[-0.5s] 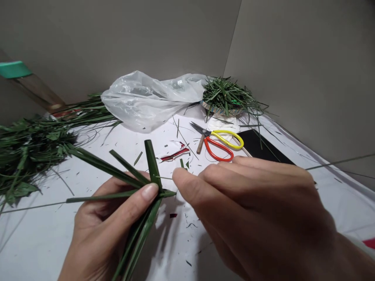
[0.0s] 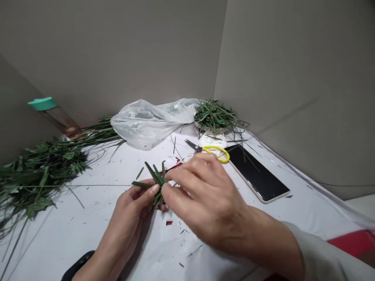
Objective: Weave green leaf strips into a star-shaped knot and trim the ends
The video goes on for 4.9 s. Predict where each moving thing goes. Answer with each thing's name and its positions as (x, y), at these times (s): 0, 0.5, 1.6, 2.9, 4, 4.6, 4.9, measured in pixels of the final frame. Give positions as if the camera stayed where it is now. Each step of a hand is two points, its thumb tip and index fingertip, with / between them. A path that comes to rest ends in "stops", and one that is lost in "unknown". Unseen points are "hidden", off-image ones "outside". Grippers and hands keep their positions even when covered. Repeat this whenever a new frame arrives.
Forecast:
woven green leaf star: (156, 186) (154, 190) (145, 195) stops
long thin leaf rib: hidden hidden (141, 139) (151, 144) (154, 195) (158, 194) (158, 193)
scissors with red and yellow handles: (205, 151) (205, 151) (199, 154) (167, 173) (167, 172) (170, 173) (170, 174)
left hand: (164, 184)/(160, 187) (133, 205)/(121, 207) unknown
right hand: (175, 191)/(169, 197) (156, 227)/(152, 227) (202, 161)/(204, 156) (188, 183)/(163, 148) (186, 181)/(169, 155) (186, 184)/(173, 154) (186, 185)/(174, 155)

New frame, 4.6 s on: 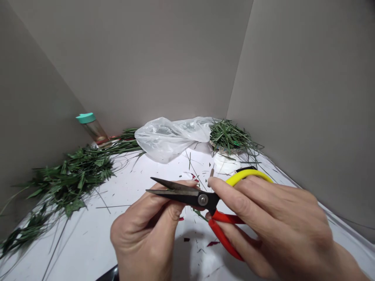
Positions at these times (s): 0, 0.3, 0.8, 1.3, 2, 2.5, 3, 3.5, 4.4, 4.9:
long thin leaf rib: (202, 217) (203, 216) (204, 218) (203, 217) (194, 194) (204, 228) (211, 227) (214, 220) (220, 207) (162, 122)
scissors with red and yellow handles: (215, 203) (216, 204) (215, 203) (212, 200) (243, 205) (221, 212) (221, 211) (223, 212) (237, 179) (218, 166)
left hand: (184, 193)/(189, 186) (179, 195)/(189, 188) (187, 194)/(189, 187) (191, 193)/(192, 187) (172, 188)/(171, 187) (178, 199)/(191, 201) (184, 202)/(199, 198) (190, 203)/(202, 201) (174, 187)/(168, 183) (68, 142)/(51, 150)
right hand: (221, 210)/(210, 184) (221, 211)/(210, 184) (218, 210)/(210, 186) (217, 209)/(209, 187) (248, 204)/(230, 183) (225, 216)/(214, 190) (226, 213)/(214, 190) (223, 217)/(216, 196) (241, 187)/(234, 163) (219, 171)/(217, 160)

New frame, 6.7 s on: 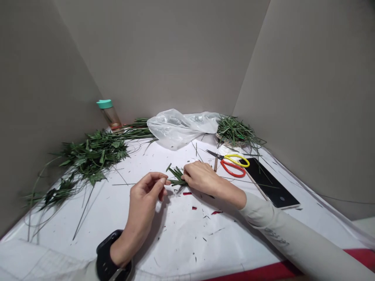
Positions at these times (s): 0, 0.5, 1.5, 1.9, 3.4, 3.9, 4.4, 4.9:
woven green leaf star: (179, 179) (187, 167) (189, 191) (189, 192) hidden hidden (178, 190) (179, 191)
long thin leaf rib: (172, 184) (270, 184) (243, 182) (242, 181) hidden hidden hidden (245, 182)
left hand: (167, 174)/(166, 179) (173, 178)/(175, 178) (197, 186)/(197, 184) (196, 187)/(193, 188) unknown
right hand: (183, 180)/(185, 173) (191, 162)/(193, 166) (201, 182)/(203, 193) (202, 182)/(208, 193) unknown

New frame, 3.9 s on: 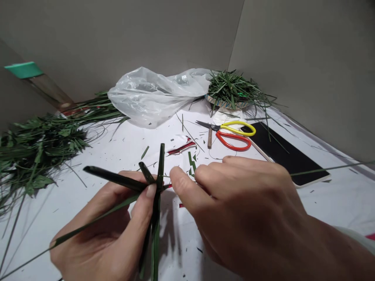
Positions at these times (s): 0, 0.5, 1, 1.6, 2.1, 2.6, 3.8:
woven green leaf star: hidden (148, 191) (143, 195) (144, 196) (153, 199) (150, 195) (153, 194)

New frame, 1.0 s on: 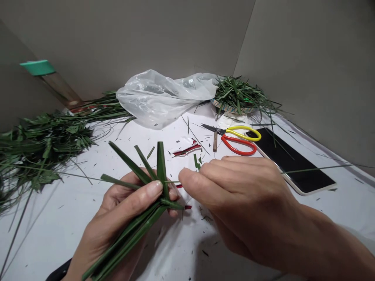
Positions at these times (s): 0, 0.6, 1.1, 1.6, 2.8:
woven green leaf star: (156, 194) (157, 195) (166, 198) (163, 194) (164, 193)
left hand: (165, 181)/(156, 174) (168, 182)/(158, 172) (179, 189)/(165, 177) (173, 183)/(160, 176) (164, 179)/(157, 179)

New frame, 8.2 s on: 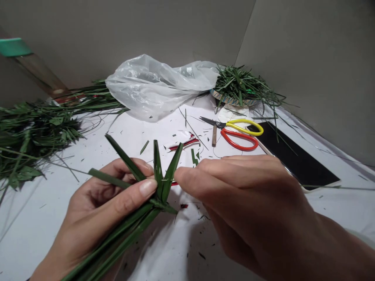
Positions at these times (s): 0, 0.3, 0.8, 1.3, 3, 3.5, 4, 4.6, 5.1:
long thin leaf rib: (304, 186) (287, 177) (284, 176) (290, 175) (302, 190) (302, 191) (305, 197) (310, 205) (300, 176)
left hand: (163, 176)/(148, 173) (163, 176)/(154, 177) (164, 180)/(149, 172) (157, 180)/(150, 173) (157, 186)/(143, 179) (152, 180)/(141, 173) (157, 184)/(141, 188) (154, 182)/(157, 178) (154, 180)/(154, 182)
right hand: (213, 182)/(193, 209) (208, 181)/(197, 210) (203, 183)/(186, 209) (207, 188)/(193, 214) (202, 191)/(182, 196) (198, 185)/(196, 207) unknown

